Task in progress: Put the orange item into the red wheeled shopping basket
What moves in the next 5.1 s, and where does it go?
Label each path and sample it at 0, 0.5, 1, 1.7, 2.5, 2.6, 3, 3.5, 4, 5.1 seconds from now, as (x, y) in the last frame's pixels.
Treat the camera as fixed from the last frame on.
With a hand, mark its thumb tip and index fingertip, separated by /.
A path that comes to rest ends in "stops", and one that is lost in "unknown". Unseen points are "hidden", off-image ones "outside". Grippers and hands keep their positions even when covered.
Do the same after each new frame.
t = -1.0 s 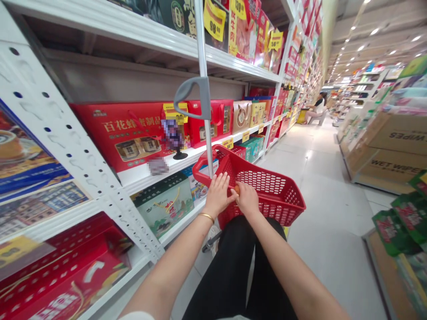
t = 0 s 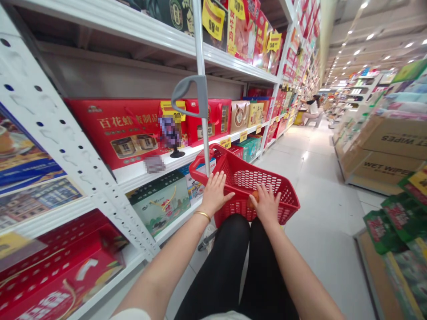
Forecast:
orange cloth: (254, 197) (234, 189) (233, 188) (235, 189) (233, 187) (238, 191) (242, 194) (257, 200) (239, 195) (248, 199)
right hand: (251, 194)/(256, 184) (231, 187)/(235, 179) (231, 186)/(235, 178) (233, 187)/(236, 180) (231, 186)/(233, 181) (237, 189)/(239, 183) (239, 190)/(247, 179) (256, 194)/(259, 187) (239, 191)/(242, 183) (248, 192)/(249, 187)

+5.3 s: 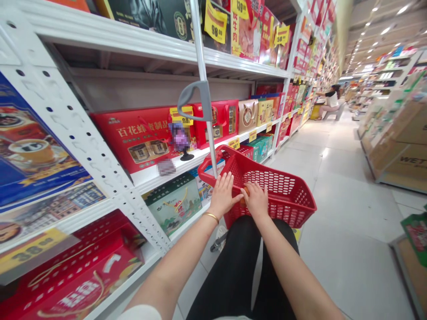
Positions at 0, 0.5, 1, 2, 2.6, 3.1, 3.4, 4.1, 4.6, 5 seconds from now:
orange cloth: (246, 192) (268, 200) (263, 203) (280, 203) (287, 207) (261, 198) (289, 208) (259, 201) stops
left hand: (241, 193)/(233, 176) (242, 193)/(232, 176) (242, 193)/(233, 176) (251, 193)/(248, 177) stops
right hand: (242, 189)/(244, 184) (266, 194)/(269, 192) (263, 195)/(266, 191) (277, 197)/(280, 190) (286, 199)/(287, 192) (259, 194)/(262, 186) (288, 200)/(289, 194) (258, 196)/(260, 191) stops

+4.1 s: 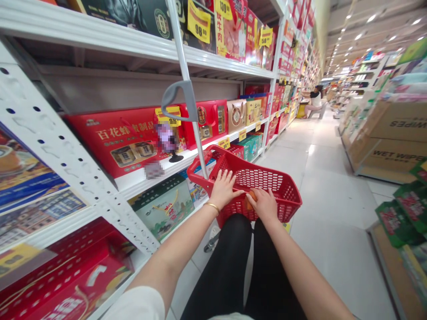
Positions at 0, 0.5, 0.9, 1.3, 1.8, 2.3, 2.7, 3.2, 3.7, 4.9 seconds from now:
orange cloth: (250, 199) (251, 200) (251, 199) (251, 199) (251, 199) (249, 197) (247, 197) (266, 202) (262, 201) (244, 199)
right hand: (248, 194)/(251, 190) (248, 194)/(251, 191) (248, 194)/(251, 191) (248, 194)/(251, 191) (248, 194)/(251, 191) (249, 190)/(252, 185) (247, 190)/(250, 185) (265, 193)/(268, 188) (261, 193)/(263, 189) (244, 191)/(247, 183)

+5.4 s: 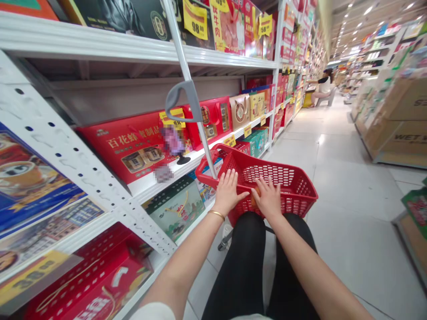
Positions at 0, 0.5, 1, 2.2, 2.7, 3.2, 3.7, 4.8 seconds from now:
orange cloth: (256, 196) (277, 201) (258, 197) (249, 198) (259, 199) (282, 201) (262, 197) (251, 196)
right hand: (256, 188)/(258, 179) (278, 188)/(279, 183) (260, 187)/(261, 182) (249, 187)/(250, 181) (259, 187)/(261, 182) (283, 189)/(285, 184) (264, 188)/(266, 183) (250, 187)/(253, 180)

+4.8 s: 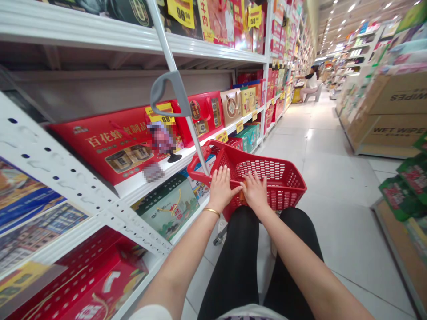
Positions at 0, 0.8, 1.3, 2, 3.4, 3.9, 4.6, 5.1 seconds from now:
orange cloth: (244, 191) (241, 194) (251, 195) (260, 194) (264, 193) (256, 193) (257, 194) (240, 196)
right hand: (243, 182)/(245, 175) (241, 185)/(243, 174) (252, 184)/(254, 175) (260, 182)/(262, 178) (264, 182)/(266, 180) (257, 183)/(259, 182) (258, 183)/(259, 184) (239, 183)/(240, 178)

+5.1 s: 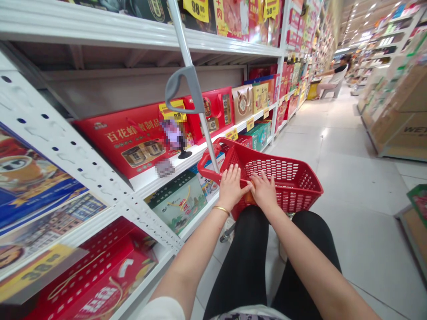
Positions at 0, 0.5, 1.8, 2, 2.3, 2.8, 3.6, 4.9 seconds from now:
orange cloth: (250, 196) (268, 196) (284, 199) (285, 201) (290, 198) (259, 180) (261, 180) (247, 180)
left hand: (251, 184)/(240, 169) (250, 184)/(241, 168) (253, 185)/(239, 170) (253, 187)/(240, 173) (256, 186)/(242, 179) (243, 171)/(240, 165) (243, 172)/(241, 167) (249, 182)/(240, 166)
right hand: (250, 183)/(250, 177) (266, 185)/(268, 177) (286, 189)/(291, 188) (286, 189)/(290, 189) (292, 184)/(290, 184) (258, 171)/(259, 166) (253, 182)/(259, 179) (244, 181)/(245, 171)

